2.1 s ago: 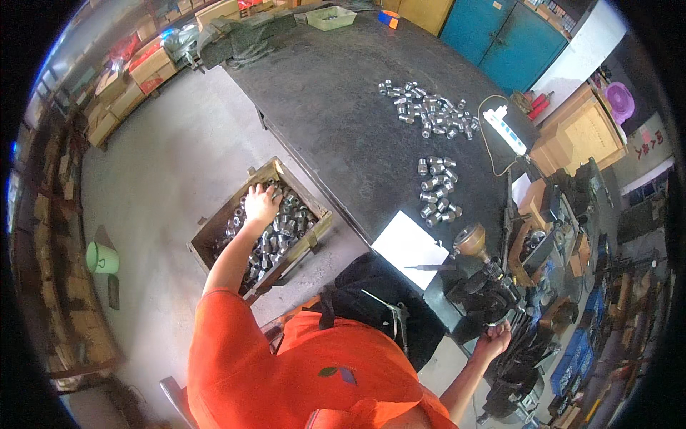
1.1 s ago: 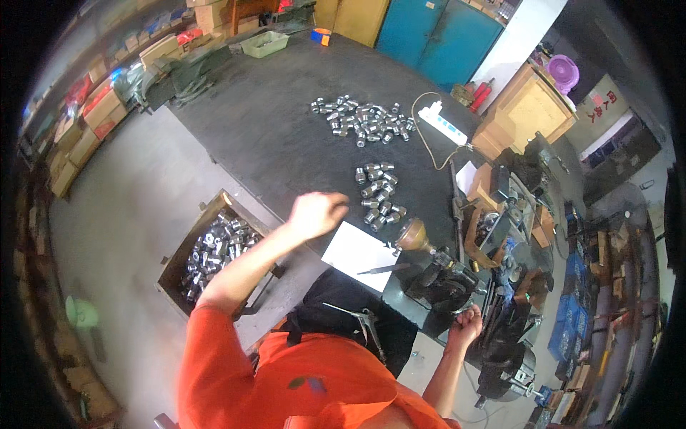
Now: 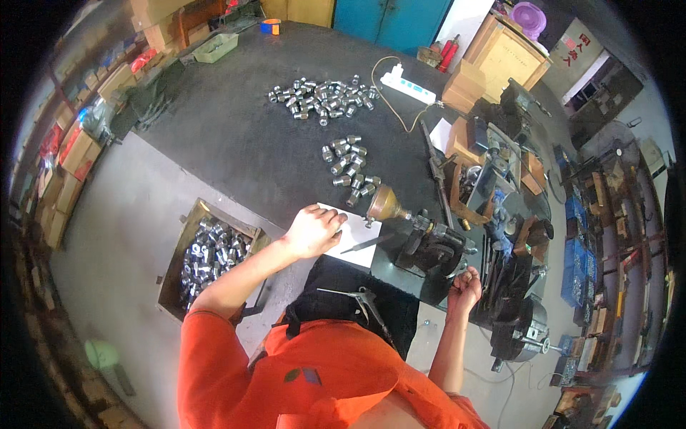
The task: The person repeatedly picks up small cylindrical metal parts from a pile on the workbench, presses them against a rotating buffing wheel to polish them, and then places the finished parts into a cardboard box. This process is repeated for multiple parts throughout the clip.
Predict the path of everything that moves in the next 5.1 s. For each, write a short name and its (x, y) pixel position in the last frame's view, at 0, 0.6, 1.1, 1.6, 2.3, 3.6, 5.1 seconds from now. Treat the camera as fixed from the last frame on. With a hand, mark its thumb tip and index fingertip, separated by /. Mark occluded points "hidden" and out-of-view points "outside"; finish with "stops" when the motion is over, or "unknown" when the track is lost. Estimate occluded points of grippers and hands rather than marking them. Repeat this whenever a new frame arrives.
hand crank handle: (464, 279) (465, 280) (466, 280) (491, 275) (469, 269) (497, 263) (472, 260)
small cylindrical metal part: (336, 230) (339, 193) (364, 197) (366, 196) (367, 195) (362, 195) hidden
left hand: (338, 233)/(341, 218) (341, 195)/(345, 187) (362, 194)/(367, 188) (364, 196)/(370, 187) (369, 199)/(375, 191) (363, 193)/(368, 184) (330, 194)/(334, 178)
right hand: (475, 272)/(471, 267) (475, 271)/(471, 267) (476, 272)/(472, 269) (505, 266)/(497, 264) (476, 261)/(470, 259) (514, 259)/(505, 253) (480, 248)/(476, 243)

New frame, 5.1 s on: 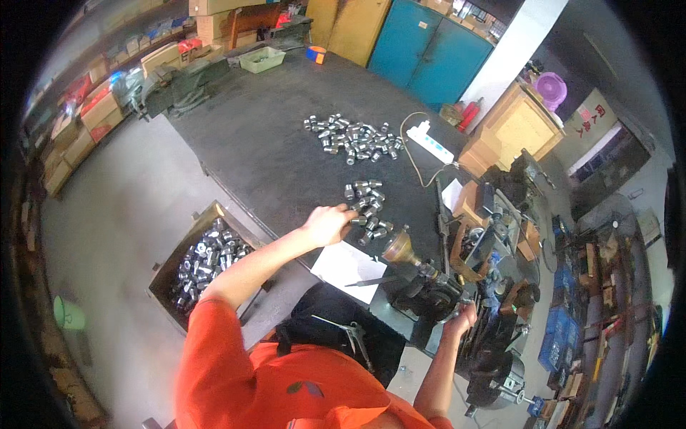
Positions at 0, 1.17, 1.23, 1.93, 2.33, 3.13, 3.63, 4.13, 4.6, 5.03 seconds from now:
hand crank handle: (461, 312) (453, 322) (453, 322) (452, 325) (452, 327) (452, 328) (455, 335) (487, 308) (465, 305) (453, 327)
small cylindrical metal part: (352, 217) (344, 265) (344, 265) (353, 244) (380, 235) stops
left hand: (345, 230)/(351, 216) (343, 270)/(349, 260) (343, 270)/(348, 260) (356, 254)/(358, 242) (381, 237)/(386, 228) (384, 227)/(379, 241) (384, 234)/(388, 233) (383, 239)/(387, 234) (386, 236)/(390, 235) (384, 219)/(384, 235)
right hand: (470, 302)/(467, 297) (463, 316)/(459, 312) (463, 316)/(459, 312) (462, 316)/(458, 313) (462, 317)/(459, 314) (464, 323)/(462, 319) (470, 329)/(464, 326) (501, 302)/(496, 298) (471, 298)/(467, 295) (465, 321)/(459, 319)

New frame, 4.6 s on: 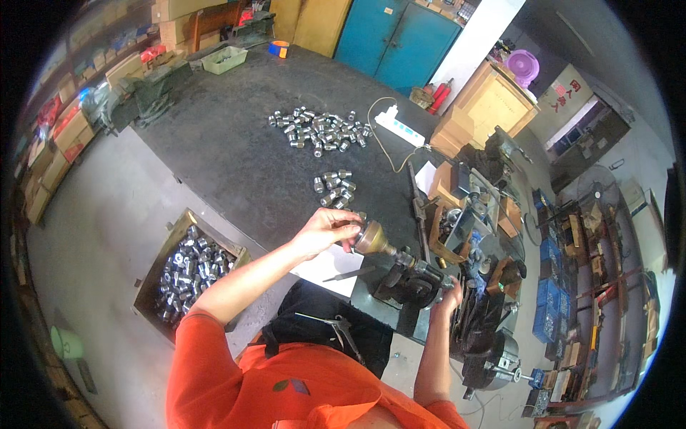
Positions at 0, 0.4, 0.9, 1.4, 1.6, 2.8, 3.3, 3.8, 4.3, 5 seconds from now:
hand crank handle: (450, 289) (439, 312) (452, 321) (462, 315) (445, 323) (461, 280) (454, 321) (438, 304) stops
small cylindrical metal part: (355, 230) (353, 229) (351, 231) (354, 231) (354, 230) (296, 229) (196, 247) hidden hidden hidden
small cylindrical metal part: hidden hidden hidden hidden hidden hidden hidden (326, 198) (311, 202) (322, 269)
left hand: (358, 227)/(363, 226) (354, 210)/(356, 226) (358, 225)/(359, 227) (360, 226)/(363, 226) (359, 224)/(362, 224) (290, 217)/(293, 216) (202, 251)/(199, 243) (325, 208)/(325, 200) (310, 199)/(311, 197) (323, 271)/(328, 263)
right hand: (456, 280)/(451, 277) (451, 305)/(445, 303) (470, 312)/(459, 311) (481, 308)/(474, 305) (464, 312)/(456, 310) (469, 269)/(462, 266) (474, 319)/(464, 311) (464, 309)/(459, 302) (550, 413)/outside (449, 358)/(419, 343)

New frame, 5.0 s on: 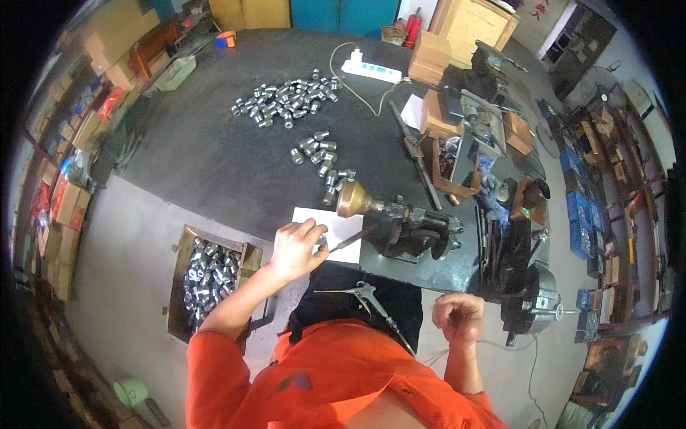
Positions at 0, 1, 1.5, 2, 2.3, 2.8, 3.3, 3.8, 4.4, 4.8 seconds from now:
hand crank handle: (454, 238) (463, 247) (466, 266) (491, 226) (477, 214) (473, 265) (464, 265) (486, 214) (465, 238) (488, 232)
brass conical chuck wheel: (353, 199) (377, 193) (379, 193) (369, 196) (376, 192) (363, 195) (367, 196) (362, 195) (368, 193) (355, 198)
small cylindrical metal part: (319, 241) (338, 190) (339, 193) (335, 193) (338, 190) (339, 192) (340, 193) (336, 191) (330, 189) (216, 258)
left hand: (321, 243)/(323, 233) (334, 188)/(341, 181) (338, 191)/(346, 187) (337, 195)/(344, 184) (341, 191)/(349, 183) (340, 190)/(348, 183) (340, 190)/(346, 184) (336, 187)/(342, 180) (337, 196)/(336, 182) (223, 259)/(217, 251)
right hand: (471, 314)/(438, 299) (472, 234)/(468, 227) (484, 253)/(477, 249) (508, 212)/(499, 207) (484, 199)/(476, 195) (495, 249)/(487, 246) (480, 251)/(473, 248) (500, 198)/(493, 196) (473, 224)/(467, 222) (508, 216)/(502, 215)

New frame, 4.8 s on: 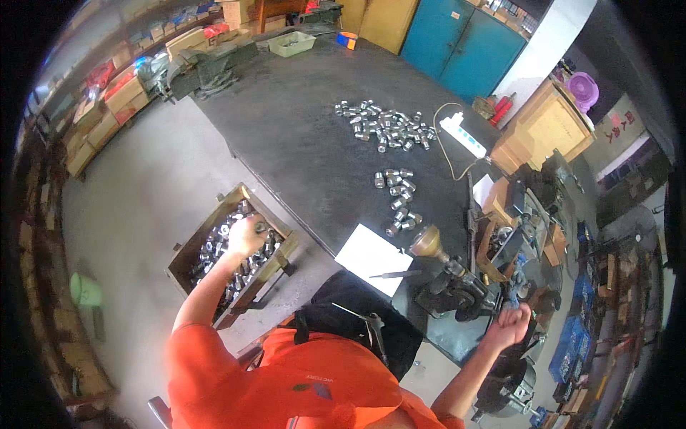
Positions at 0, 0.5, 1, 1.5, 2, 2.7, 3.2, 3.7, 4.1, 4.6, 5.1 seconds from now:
hand crank handle: (508, 316) (474, 326) (475, 323) (473, 326) (472, 326) (472, 336) (511, 306) (474, 326) (485, 339) (482, 316) (510, 319)
small cylindrical metal part: hidden hidden (396, 220) (370, 259) (378, 231) (415, 227) stops
left hand: (267, 232)/(264, 222) (289, 208)/(288, 195) (390, 235)/(395, 224) (368, 265)/(371, 256) (388, 241)/(389, 237) (415, 232)/(422, 226) (412, 225)/(415, 226) (415, 228)/(420, 226) (418, 228)/(421, 229) (421, 225)/(421, 228) (414, 219)/(416, 223)
right hand: (527, 310)/(522, 308) (485, 321)/(483, 316) (485, 316)/(482, 311) (484, 320)/(483, 315) (484, 319)/(482, 315) (486, 329)/(483, 325) (525, 298)/(521, 292) (486, 318)/(481, 314) (502, 334)/(499, 326) (491, 303)/(488, 299) (525, 318)/(518, 312)

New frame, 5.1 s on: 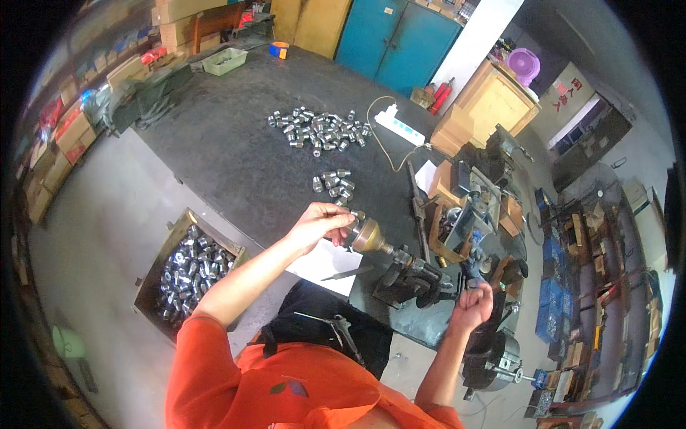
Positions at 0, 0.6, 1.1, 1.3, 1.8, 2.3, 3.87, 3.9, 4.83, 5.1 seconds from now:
hand crank handle: (474, 296) (456, 282) (460, 317) (440, 320) (445, 296) (438, 308) (438, 313) (439, 313) (451, 288) (443, 320)
small cylindrical metal part: (349, 226) (334, 228) (177, 272) hidden hidden hidden hidden hidden hidden hidden
small cylindrical metal part: hidden hidden hidden hidden (343, 208) (338, 223) (352, 227) stops
left hand: (350, 217)/(354, 221) (331, 217)/(332, 221) (183, 275)/(178, 276) (190, 261)/(185, 258) (346, 216)/(346, 209) (340, 228)/(337, 221) (350, 223)/(355, 219) (350, 223)/(355, 219) (355, 226)/(361, 223) (356, 227)/(361, 225)
right hand: (490, 292)/(480, 288) (461, 270)/(455, 268) (479, 310)/(470, 306) (454, 310)/(448, 307) (453, 284)/(450, 279) (447, 299)/(445, 296) (451, 303)/(447, 301) (451, 304)/(447, 302) (460, 277)/(454, 273) (458, 310)/(453, 307)

